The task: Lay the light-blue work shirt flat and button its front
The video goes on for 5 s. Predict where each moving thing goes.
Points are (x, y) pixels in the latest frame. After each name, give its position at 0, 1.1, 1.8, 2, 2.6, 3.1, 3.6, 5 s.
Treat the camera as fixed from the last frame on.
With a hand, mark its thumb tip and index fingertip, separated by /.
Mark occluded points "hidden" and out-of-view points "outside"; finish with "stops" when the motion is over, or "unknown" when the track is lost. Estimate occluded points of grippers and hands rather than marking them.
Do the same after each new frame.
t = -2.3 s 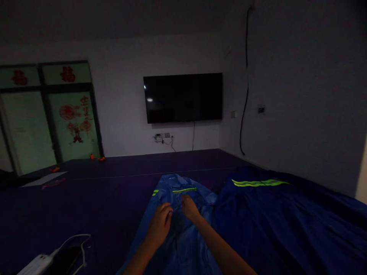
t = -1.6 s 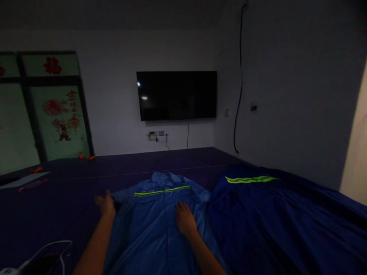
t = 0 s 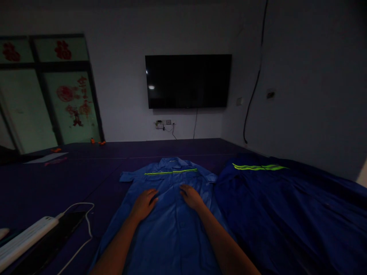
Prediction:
light-blue work shirt: (169, 213) (171, 197) (172, 201) (171, 202) (170, 207) (170, 206) (171, 202) (170, 201)
left hand: (157, 198)/(159, 192) (171, 179)/(168, 177) (175, 177)/(174, 173) (176, 177)/(174, 173) (176, 179)/(175, 176) (176, 180)/(175, 177) (175, 176)/(173, 176) (173, 171)/(172, 170)
right hand: (182, 192)/(179, 187) (176, 175)/(175, 172) (173, 177)/(173, 174) (173, 177)/(174, 174) (173, 180)/(174, 177) (173, 179)/(175, 177) (174, 175)/(174, 173) (171, 175)/(173, 174)

